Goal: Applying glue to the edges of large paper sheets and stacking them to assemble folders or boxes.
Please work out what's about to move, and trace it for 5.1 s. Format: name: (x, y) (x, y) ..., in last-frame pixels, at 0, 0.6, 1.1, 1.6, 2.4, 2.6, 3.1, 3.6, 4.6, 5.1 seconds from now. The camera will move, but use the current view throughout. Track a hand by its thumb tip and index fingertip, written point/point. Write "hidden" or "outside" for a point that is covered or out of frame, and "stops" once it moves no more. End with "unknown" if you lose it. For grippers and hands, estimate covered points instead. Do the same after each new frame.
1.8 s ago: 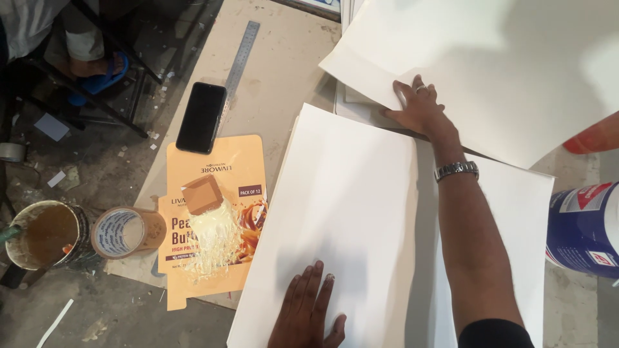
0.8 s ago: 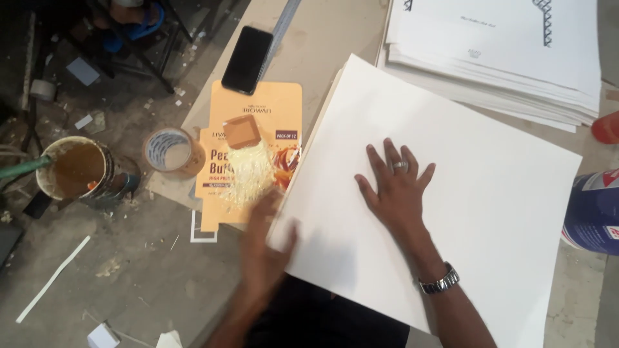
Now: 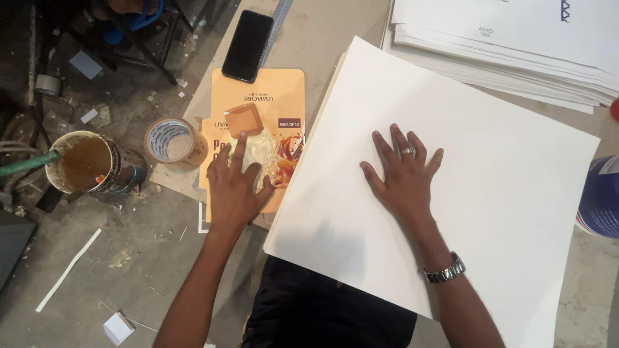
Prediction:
left hand: (265, 181)/(258, 169) (250, 175)/(268, 163) (332, 67)/(340, 57) (345, 55)/(351, 49) (341, 52)/(349, 53) (334, 65)/(342, 69) (341, 54)/(351, 55) (323, 92)/(335, 89) (260, 263)/(271, 258) (266, 239)/(288, 226)

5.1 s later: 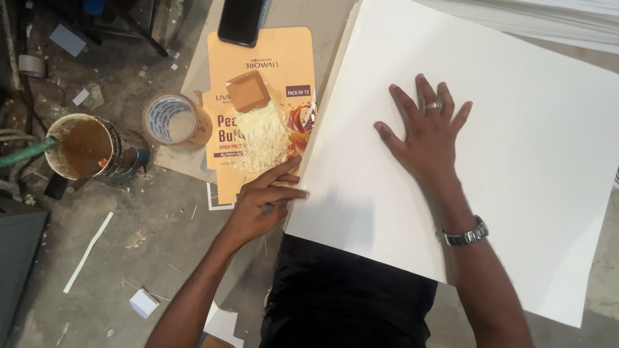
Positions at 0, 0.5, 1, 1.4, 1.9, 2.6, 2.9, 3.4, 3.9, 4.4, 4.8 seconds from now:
left hand: (282, 207)/(305, 193) (270, 189)/(287, 167) outside outside outside (310, 143)/(315, 136) (289, 224)/(295, 218) (278, 218)/(292, 211) (296, 174)/(313, 154) (329, 39)/(345, 22) outside
right hand: (377, 127)/(393, 91) (376, 125)/(393, 87) (374, 121)/(390, 82) (375, 121)/(392, 80) (374, 121)/(389, 81) (377, 117)/(391, 80) (377, 124)/(392, 90) (385, 128)/(391, 115) (363, 158)/(387, 113) stops

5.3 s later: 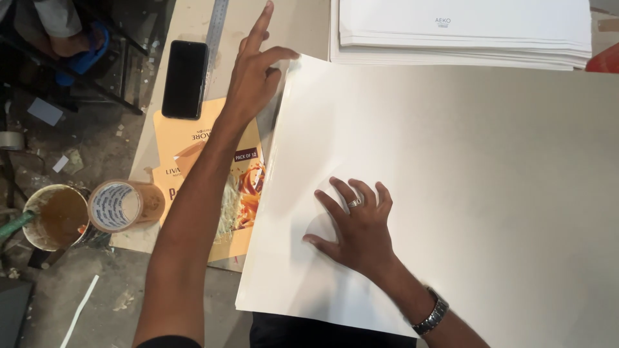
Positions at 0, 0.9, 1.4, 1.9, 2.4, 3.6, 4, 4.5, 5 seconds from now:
large white paper sheet with printed underside: (430, 211) (430, 211) (430, 211) (430, 211) (430, 211) (429, 231) (379, 151) (440, 2) (398, 0)
left hand: (271, 74)/(295, 64) (274, 122)/(285, 122) (254, 221)/(263, 213) (230, 325)/(239, 321) (222, 320)/(241, 310) (293, 328)/(306, 268) (309, 323)/(317, 314) (338, 245)/(309, 212) (337, 247)/(316, 215)
right hand: (307, 240)/(321, 195) (308, 240)/(323, 195) (307, 253)/(323, 200) (308, 247)/(322, 204) (305, 258)/(318, 206) (324, 347)/(320, 256) (363, 246)/(357, 209) (382, 74)/(373, 50) (376, 64)/(383, 33)

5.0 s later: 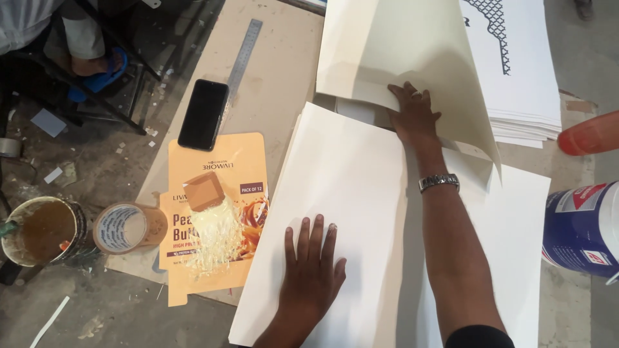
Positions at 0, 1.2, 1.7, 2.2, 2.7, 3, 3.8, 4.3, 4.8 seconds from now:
large white paper sheet with printed underside: (406, 63) (430, 27) hidden hidden hidden hidden hidden hidden hidden
left hand: (343, 263)/(330, 228) (342, 260)/(333, 225) (342, 256)/(332, 221) (228, 237)/(220, 215) (236, 235)/(228, 209) (227, 245)/(224, 229) (288, 147)/(294, 126) (309, 113)/(313, 99) (299, 117)/(306, 106)
right hand: (385, 109)/(392, 86) (386, 100)/(398, 88) (341, 207)/(343, 186) (335, 208)/(351, 181) (335, 209)/(352, 182) (335, 210)/(352, 182) (326, 213)/(341, 181) stops

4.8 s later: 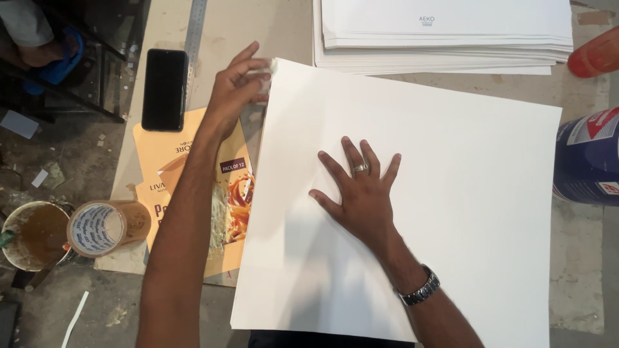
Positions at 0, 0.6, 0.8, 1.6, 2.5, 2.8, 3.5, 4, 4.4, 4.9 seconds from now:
left hand: (264, 86)/(271, 70) (262, 87)/(274, 78) (263, 77)/(275, 59) (259, 122)/(270, 113) (232, 314)/(243, 311) (229, 307)/(239, 301) (226, 303)/(244, 290) (217, 313)/(235, 302) (242, 170)/(254, 142) (267, 74)/(280, 63)

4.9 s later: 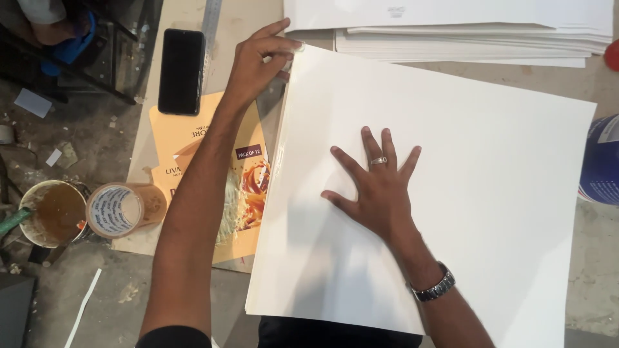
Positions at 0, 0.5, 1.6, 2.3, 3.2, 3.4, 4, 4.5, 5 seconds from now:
large white paper sheet with printed underside: (421, 198) (421, 198) (421, 198) (421, 198) (421, 198) (421, 198) (398, 281) (434, 206) (444, 214)
left hand: (285, 58)/(299, 46) (274, 159)/(283, 155) (249, 269)/(230, 216) (282, 51)/(284, 1) (302, 269)/(312, 227) (288, 281)/(256, 245) (214, 271)/(177, 233) (180, 292)/(145, 255) (209, 278)/(126, 239)
right hand: (323, 194)/(335, 151) (326, 194)/(338, 151) (330, 192)/(343, 153) (336, 186)/(345, 151) (325, 332)/(325, 273) (324, 339)/(324, 274) (350, 302)/(342, 256) (366, 260)/(367, 217) (374, 194)/(408, 155)

